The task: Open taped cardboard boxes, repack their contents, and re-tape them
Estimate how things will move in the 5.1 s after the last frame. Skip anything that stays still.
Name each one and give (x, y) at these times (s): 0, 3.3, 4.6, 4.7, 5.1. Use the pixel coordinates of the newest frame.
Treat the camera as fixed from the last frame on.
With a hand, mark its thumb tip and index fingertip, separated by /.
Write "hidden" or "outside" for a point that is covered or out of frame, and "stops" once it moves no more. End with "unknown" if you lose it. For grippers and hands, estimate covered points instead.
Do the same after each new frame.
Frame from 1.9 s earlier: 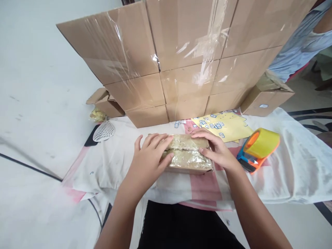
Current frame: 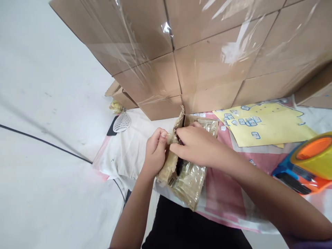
small taped cardboard box with purple pack inside: (186, 163) (180, 157) (180, 170) (181, 168) (186, 163)
crinkled strip of used packing tape: hidden hidden (185, 186) (189, 180) (202, 173)
left hand: (165, 132)/(166, 143) (132, 151)/(134, 145) (143, 178)/(140, 154) (148, 186)/(146, 158) (196, 187)/(196, 157)
right hand: (173, 144)/(185, 150) (170, 143)/(182, 148) (206, 177)/(197, 169) (218, 172)/(210, 162) (212, 160)/(213, 142)

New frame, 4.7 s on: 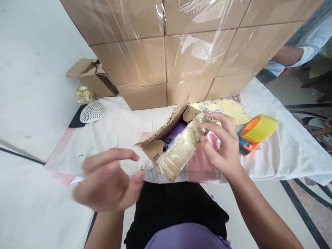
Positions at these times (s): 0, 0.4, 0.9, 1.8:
small taped cardboard box with purple pack inside: (174, 140) (177, 138) (187, 136) (181, 143)
crinkled strip of used packing tape: (181, 149) (190, 144) (200, 143) hidden
left hand: (145, 157)/(141, 133) (187, 153)/(185, 130) (179, 151)/(190, 140) (161, 152)/(168, 158)
right hand: (203, 138)/(198, 130) (197, 134)/(197, 119) (207, 147)/(211, 134) (193, 169)/(191, 164)

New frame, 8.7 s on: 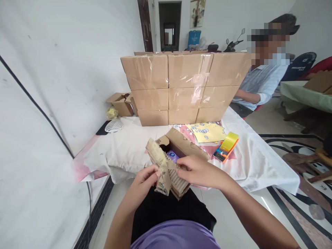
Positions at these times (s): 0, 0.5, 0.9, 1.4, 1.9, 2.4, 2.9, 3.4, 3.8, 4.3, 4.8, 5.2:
small taped cardboard box with purple pack inside: (177, 163) (175, 167) (176, 167) (177, 159) (175, 159) (176, 156) (177, 141) (180, 139) stops
crinkled strip of used packing tape: (160, 166) (156, 169) (149, 164) (151, 154) (148, 156) (105, 158) (103, 153) (117, 149) (123, 181) (134, 177) (143, 177) (135, 180)
left hand: (162, 171)/(159, 181) (154, 172)/(150, 181) (138, 167)/(131, 176) (142, 158)/(141, 151) (154, 160)/(150, 164) (102, 158)/(92, 164) (97, 156)/(99, 157) (112, 153)/(117, 153) unknown
right hand: (179, 171)/(188, 173) (174, 169)/(183, 176) (188, 154)/(199, 159) (166, 158)/(165, 152) (158, 163)/(162, 160) (166, 157)/(179, 159) (164, 142)/(174, 144) (156, 150)/(152, 146) (130, 177)/(123, 181) (141, 186)/(137, 170) (151, 175)/(143, 169) (140, 183)/(139, 192)

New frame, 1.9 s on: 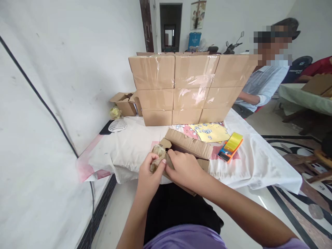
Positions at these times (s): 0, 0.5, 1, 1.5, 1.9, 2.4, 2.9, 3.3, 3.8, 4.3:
small taped cardboard box with purple pack inside: (183, 159) (183, 157) (183, 142) (186, 140) stops
crinkled strip of used packing tape: (157, 156) (113, 158) (109, 153) (125, 149) (132, 181) (141, 177) (150, 177) (143, 181) (149, 180) (149, 172)
left hand: (164, 161)/(159, 164) (110, 158)/(101, 164) (104, 156)/(106, 158) (121, 153)/(125, 153) unknown
right hand: (167, 163)/(170, 160) (174, 157)/(186, 159) (172, 143)/(181, 145) (165, 150)/(161, 146) (139, 177)/(132, 181) (149, 186)/(144, 170) (158, 175)/(150, 170) (147, 183)/(146, 192) (154, 175)/(151, 185) (152, 170)/(152, 181)

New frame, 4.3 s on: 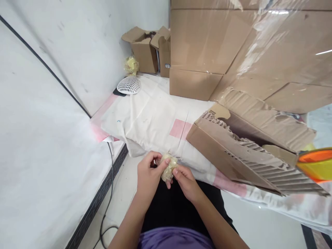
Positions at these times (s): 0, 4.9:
crinkled strip of used packing tape: (168, 167) (131, 62)
left hand: (167, 158)/(164, 160) (182, 91)/(186, 76)

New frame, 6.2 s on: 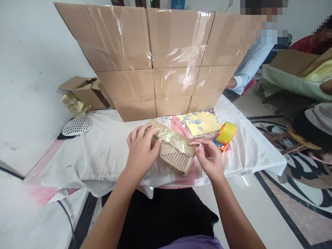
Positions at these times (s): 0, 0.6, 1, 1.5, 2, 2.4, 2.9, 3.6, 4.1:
small taped cardboard box with purple pack inside: (171, 147) (170, 148) (166, 172) (164, 183) (158, 174) (161, 179) (154, 181) stops
left hand: (160, 139)/(160, 130) (168, 133)/(168, 136) (161, 139)/(154, 148) (154, 153)/(149, 163) (137, 145)/(133, 156) (152, 155)/(144, 165) (141, 150)/(136, 150) (137, 144)/(135, 150) (133, 145)/(134, 151)
right hand: (196, 146)/(194, 142) (195, 137)/(191, 135) (166, 145)/(169, 155) (159, 147)/(161, 159) (163, 139)/(166, 151) (148, 137)/(156, 146) (144, 136)/(146, 145) (141, 142)/(145, 148) (144, 144)/(147, 149)

